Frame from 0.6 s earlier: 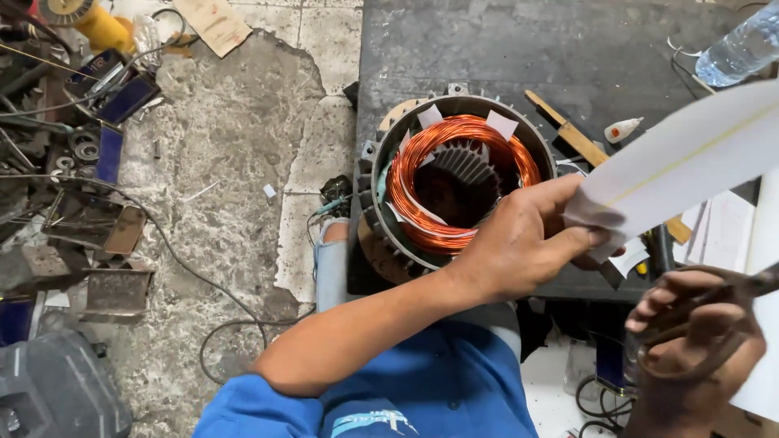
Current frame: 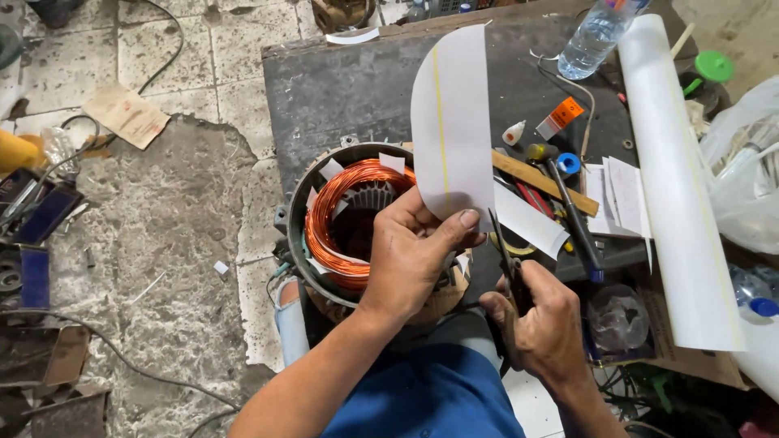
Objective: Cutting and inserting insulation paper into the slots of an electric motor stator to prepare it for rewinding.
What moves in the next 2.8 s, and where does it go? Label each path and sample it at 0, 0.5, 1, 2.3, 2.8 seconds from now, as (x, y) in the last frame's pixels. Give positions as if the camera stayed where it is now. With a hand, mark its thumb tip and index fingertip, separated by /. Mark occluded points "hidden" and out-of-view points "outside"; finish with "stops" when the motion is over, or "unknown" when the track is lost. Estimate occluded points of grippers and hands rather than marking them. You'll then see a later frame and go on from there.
white insulation paper sheet with yellow stripe: (453, 128) (453, 125) (454, 129) (455, 138) (462, 151)
left hand: (475, 215)/(472, 191) (479, 213)/(475, 193) (481, 216)/(475, 198) (476, 194)/(462, 154) (484, 203)/(471, 170)
right hand: (484, 292)/(512, 303) (484, 295)/(531, 304) (487, 298)/(529, 307) (491, 299)/(508, 304) (492, 296)/(503, 298)

